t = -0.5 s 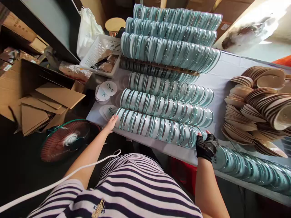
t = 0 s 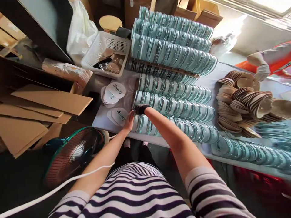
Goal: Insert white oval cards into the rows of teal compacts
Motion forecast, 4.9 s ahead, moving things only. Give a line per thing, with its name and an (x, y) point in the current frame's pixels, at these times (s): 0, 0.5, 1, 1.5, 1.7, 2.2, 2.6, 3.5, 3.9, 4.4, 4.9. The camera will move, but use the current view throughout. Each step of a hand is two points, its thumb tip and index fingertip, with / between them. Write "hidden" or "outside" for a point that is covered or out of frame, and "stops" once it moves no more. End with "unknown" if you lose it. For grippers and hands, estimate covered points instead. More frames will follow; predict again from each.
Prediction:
left hand: (133, 115)/(134, 111) (134, 114)/(134, 110) (142, 124)/(144, 117) (142, 123)/(144, 117) (142, 123)/(143, 117) (150, 128)/(152, 120) (150, 127)/(152, 119) (158, 130)/(160, 120) (157, 130)/(159, 120) (167, 133)/(168, 122) (166, 132)/(168, 122)
right hand: (137, 113)/(137, 113) (133, 135)/(134, 134) (147, 115)/(148, 116) (144, 129)/(145, 129) (142, 139)/(142, 139) (153, 117)/(152, 115) (151, 135)/(150, 132) (160, 119)/(159, 117) (159, 140)/(158, 140) (169, 119)/(170, 119) unknown

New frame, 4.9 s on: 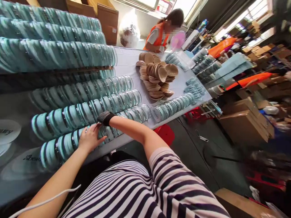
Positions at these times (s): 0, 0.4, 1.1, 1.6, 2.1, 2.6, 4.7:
left hand: (105, 134)/(103, 123) (106, 134)/(103, 123) (117, 130)/(114, 119) (117, 131)/(113, 119) (117, 131)/(113, 119) (124, 128)/(122, 116) (123, 128)/(122, 117)

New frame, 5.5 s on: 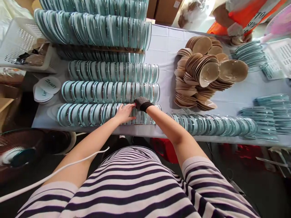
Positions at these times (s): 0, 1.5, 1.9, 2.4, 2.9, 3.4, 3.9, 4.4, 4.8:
stack of white oval cards: (49, 86) (49, 86) (49, 86) (49, 86) (49, 86) (49, 86) (49, 86) (48, 86) (55, 89)
left hand: (135, 117)/(136, 106) (144, 116)/(145, 105) (143, 116)/(144, 105) (152, 118)/(153, 105) (153, 118)/(153, 106) (125, 109)/(123, 97) (59, 117)/(52, 115) (49, 104)/(38, 99) (54, 98)/(48, 90)
right hand: (135, 105)/(135, 105) (147, 109)/(145, 109) (146, 129)/(145, 126) (156, 105)/(155, 106) (156, 127)/(154, 125) (149, 124)/(148, 123) (62, 102)/(64, 99) (50, 82)/(56, 78) (60, 89)/(63, 89)

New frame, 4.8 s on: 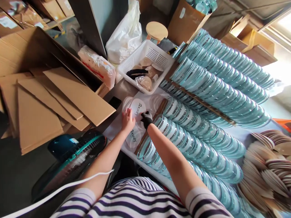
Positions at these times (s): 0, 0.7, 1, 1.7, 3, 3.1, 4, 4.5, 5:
stack of white oval cards: (137, 109) (138, 111) (138, 111) (139, 111) (131, 133) (130, 132) (123, 137) (126, 132) (129, 131)
left hand: (133, 118)/(132, 108) (129, 115)/(128, 105) (130, 114)/(127, 105) (131, 119)/(131, 110) (127, 140)/(121, 132) (129, 141)/(123, 132) (123, 139)/(121, 136) (123, 137)/(122, 130) (125, 134)/(124, 128)
right hand: (142, 113)/(142, 112) (143, 112)/(144, 110) (143, 112)/(144, 111) (144, 112)/(145, 110) (135, 131)/(135, 130) (132, 131)/(133, 128) (124, 141)/(120, 131) (131, 137)/(128, 129) (133, 130)/(132, 124)

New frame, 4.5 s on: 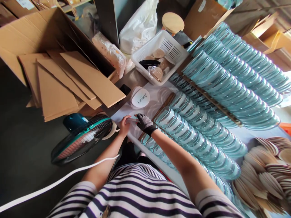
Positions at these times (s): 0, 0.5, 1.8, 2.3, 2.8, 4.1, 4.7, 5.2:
stack of white oval cards: (132, 119) (137, 117) hidden outside (228, 205) (234, 183) (233, 183) (241, 198)
left hand: (129, 123)/(129, 117) (132, 118)/(132, 114) unknown
right hand: (137, 124)/(135, 116) (141, 116)/(140, 111) unknown

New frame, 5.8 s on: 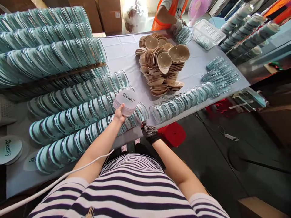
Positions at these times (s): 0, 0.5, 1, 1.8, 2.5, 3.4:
stack of white oval cards: (126, 101) (127, 102) (127, 103) (117, 106) (118, 108) (110, 118)
white oval card: hidden hidden hidden (135, 132) (129, 122) hidden
left hand: (124, 104)/(124, 101) (124, 104)/(124, 102) (125, 105)/(124, 103) (114, 108)/(115, 105) (116, 110)/(116, 107) unknown
right hand: (142, 126)/(142, 125) (138, 120)/(137, 121) unknown

